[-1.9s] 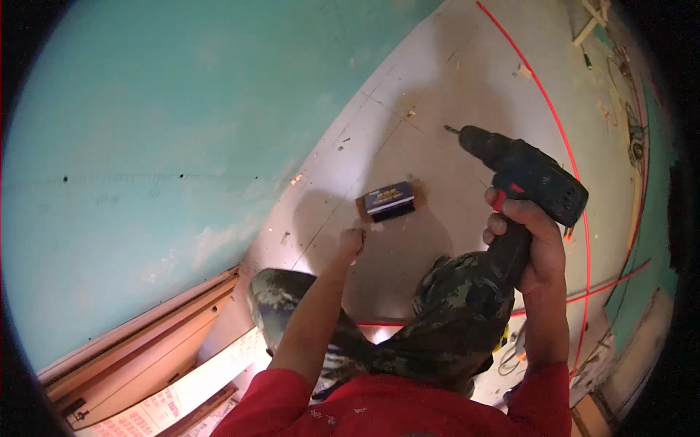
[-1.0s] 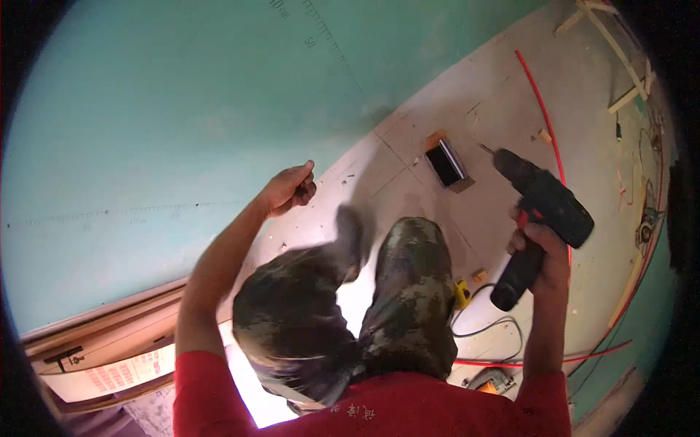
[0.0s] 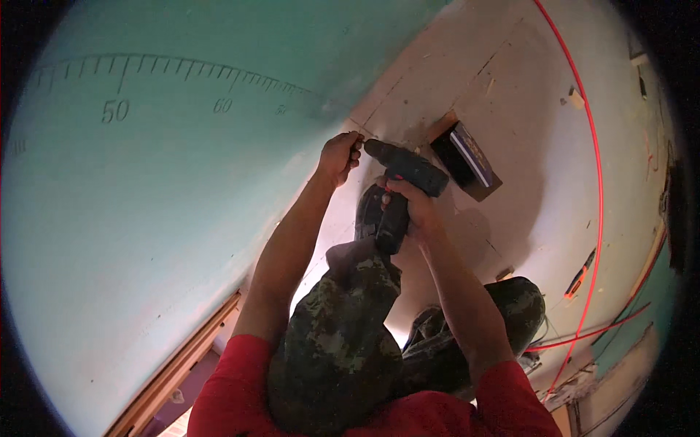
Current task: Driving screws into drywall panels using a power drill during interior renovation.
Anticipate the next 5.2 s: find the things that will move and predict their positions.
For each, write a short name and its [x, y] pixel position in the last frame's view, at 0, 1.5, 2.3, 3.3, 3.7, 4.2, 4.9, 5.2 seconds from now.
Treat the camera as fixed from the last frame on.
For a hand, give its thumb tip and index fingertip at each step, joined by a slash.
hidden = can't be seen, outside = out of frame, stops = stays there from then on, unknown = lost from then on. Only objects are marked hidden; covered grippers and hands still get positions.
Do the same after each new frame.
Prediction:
cordless power drill: [405, 175] [389, 148] [407, 169] [389, 158] [390, 158] [407, 159] [440, 194] [414, 182]
handful of black screws: [354, 153] [336, 176] [346, 143] [321, 171] [321, 176] [320, 156] [324, 162] [281, 138]
black drywall screw: hidden hidden [348, 124] [325, 101] [326, 99] [326, 99] hidden hidden
black drywall screw: hidden hidden hidden hidden hidden hidden [323, 127] [274, 73]
left hand: [355, 133]/[362, 139] [339, 160]/[348, 158] [342, 120]/[354, 123] [316, 164]/[324, 152] [311, 168]/[321, 156] [309, 144]/[319, 137] [318, 133]/[330, 129] [256, 90]/[286, 78]
right hand: [393, 183]/[390, 176] [380, 153]/[374, 155] [395, 181]/[386, 176] [370, 174]/[369, 168] [369, 171]/[369, 161] [391, 182]/[382, 165] [415, 235]/[405, 204] [370, 222]/[369, 196]

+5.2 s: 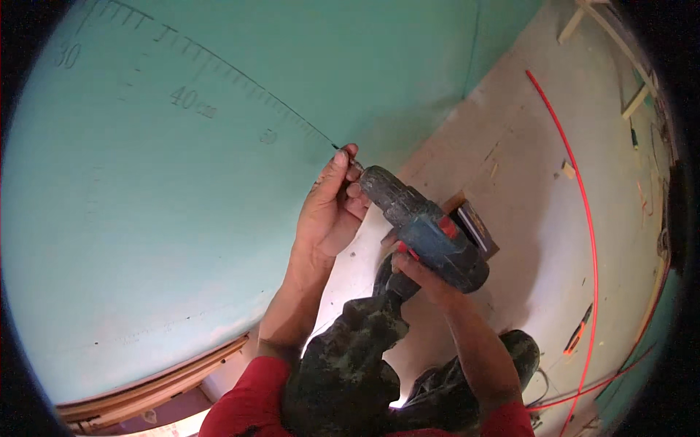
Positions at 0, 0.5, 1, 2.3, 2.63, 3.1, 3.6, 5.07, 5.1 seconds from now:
cordless power drill: [427, 235] [415, 222] [407, 218] [460, 216] [435, 158] [430, 147] [413, 116] [561, 347] [574, 343]
handful of black screws: [343, 192] [357, 217] [354, 227] [266, 155] [241, 109] [301, 213] [302, 239] hidden hidden
black drywall screw: [336, 147] [334, 145] [329, 145] hidden [310, 138] stops
black drywall screw: hidden hidden hidden [71, 125] [108, 34] hidden hidden hidden hidden
left hand: [334, 157]/[352, 153] [355, 206]/[359, 194] [354, 213]/[360, 203] [236, 86]/[274, 81] [205, 34]/[250, 22] [296, 188]/[306, 169] [300, 226]/[309, 199] [451, 223]/[459, 225] [446, 215]/[451, 219]
right hand: [394, 262]/[395, 244] [386, 247]/[388, 234] [380, 237]/[393, 178] [400, 282]/[383, 234] [365, 234]/[349, 182] [345, 220]/[352, 195] [320, 196]/[329, 178] [534, 377]/[518, 357] [550, 372]/[535, 351]

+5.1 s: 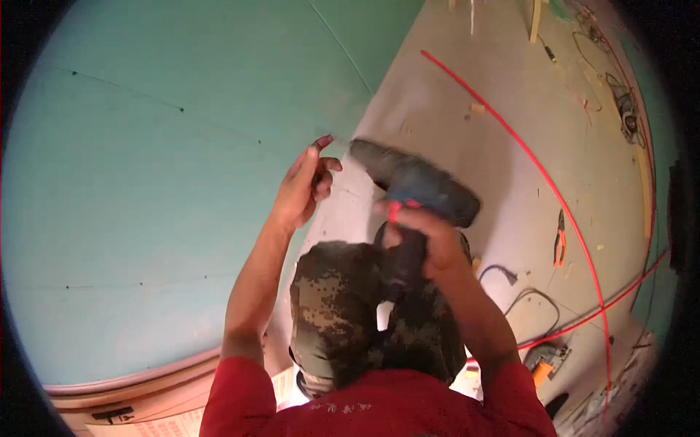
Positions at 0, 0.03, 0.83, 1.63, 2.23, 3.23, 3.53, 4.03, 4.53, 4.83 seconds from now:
cordless power drill: [418, 191] [431, 185] [518, 99] [408, 117] [406, 114] [409, 118] [406, 113] stops
blue cardboard screw box: [382, 187] [382, 187] [425, 122] [432, 96] stops
black drywall screw: [336, 122] [336, 122] [464, 54] [379, 103] [376, 100] stops
left hand: [309, 151]/[325, 156] [316, 154]/[332, 159] [424, 139]/[425, 141] [371, 148]/[373, 147] [368, 142]/[369, 148] [376, 110]/[378, 112] [378, 118]/[377, 118] [363, 131]/[367, 133] [364, 126]/[369, 128] [364, 124]/[369, 126]
right hand: [400, 215]/[384, 208] [416, 210]/[399, 203] [513, 113]/[509, 107] [402, 118]/[399, 120] [401, 118]/[399, 118] [402, 121]/[398, 122] [397, 117]/[395, 118] stops

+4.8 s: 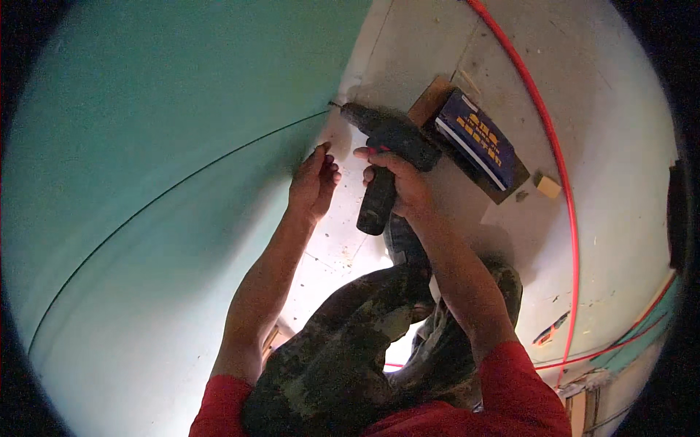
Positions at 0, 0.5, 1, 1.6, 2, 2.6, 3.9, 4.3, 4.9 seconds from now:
cordless power drill: [392, 140] [400, 170] [387, 172] [380, 164] [384, 160] [483, 277] [505, 260] [486, 271] [439, 252]
handful of black screws: hidden hidden hidden hidden hidden hidden [423, 178] [338, 224] [302, 232]
left hand: [317, 150]/[327, 147] [324, 129]/[338, 131] [326, 142]/[338, 146] [317, 175]/[328, 173] [315, 175]/[325, 169] [465, 138]/[466, 119] [442, 158]/[444, 160] [329, 194]/[344, 205] [298, 194]/[307, 198]
right hand: [371, 160]/[368, 150] [383, 192]/[376, 182] [371, 188]/[370, 180] [360, 182]/[359, 174] [369, 179]/[363, 175] [470, 296]/[456, 290] [492, 285]/[481, 275] [456, 312]/[457, 280] [408, 292]/[401, 257]

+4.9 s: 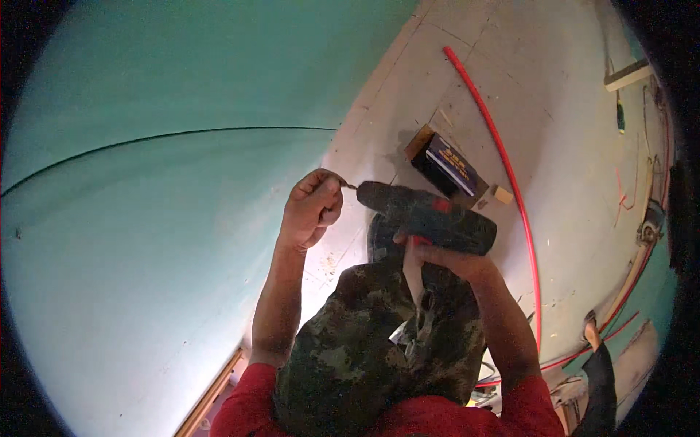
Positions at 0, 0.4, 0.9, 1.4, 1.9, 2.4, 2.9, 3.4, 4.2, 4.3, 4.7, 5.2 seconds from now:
cordless power drill: [432, 222] [390, 199] [378, 198] [377, 191] [377, 187] [385, 179] [391, 192] [376, 211] [346, 229] [347, 229] [347, 229] [347, 220]
handful of black screws: [326, 211] [308, 183] [297, 198] [301, 196] [288, 200] [302, 183] [307, 178] [302, 174] [297, 199] [297, 199] [295, 200] hidden
black drywall screw: [337, 180] [292, 140] [283, 139] [285, 136] [285, 136] [288, 138] [291, 139] [294, 141] [290, 145] [291, 142] [289, 144] [285, 142]
left hand: [329, 180]/[335, 185] [293, 150]/[304, 146] [285, 181]/[300, 181] [286, 190]/[302, 193] [280, 175]/[289, 195] [289, 158]/[302, 150] [291, 148]/[306, 142] [291, 149]/[309, 143] [293, 180]/[306, 176] [291, 178]/[305, 175] [292, 177]/[300, 182] [305, 189]/[321, 188]
right hand: [411, 254]/[404, 229] [365, 230]/[358, 217] [349, 224]/[349, 216] [350, 217]/[348, 207] [356, 206]/[353, 188] [363, 207]/[365, 197] [369, 215]/[365, 194] [360, 227]/[358, 203] [361, 230]/[352, 186] [359, 227]/[352, 181] [359, 225]/[351, 192] [354, 225]/[345, 185]

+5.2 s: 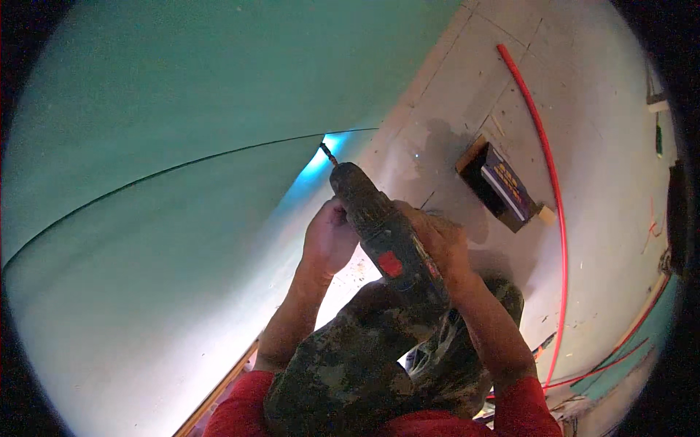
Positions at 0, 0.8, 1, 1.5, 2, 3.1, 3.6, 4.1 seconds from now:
cordless power drill: [390, 240] [389, 235] [387, 234] [388, 234] [389, 235] [453, 205] [435, 201] [436, 201]
handful of black screws: hidden hidden hidden hidden hidden [354, 185] [350, 200] [351, 206]
left hand: [341, 197]/[359, 197] [343, 209]/[356, 197] [340, 206]/[352, 195] [329, 194]/[351, 190] [351, 192]/[357, 187] [335, 153]/[355, 141] [341, 181]/[351, 170] [341, 185]/[354, 174]
right hand: [396, 245]/[391, 202] [396, 241]/[392, 195] [395, 242]/[391, 196] [396, 244]/[392, 192] [397, 239]/[393, 187] [420, 241]/[416, 224] [401, 238]/[403, 229] [400, 234]/[401, 216]

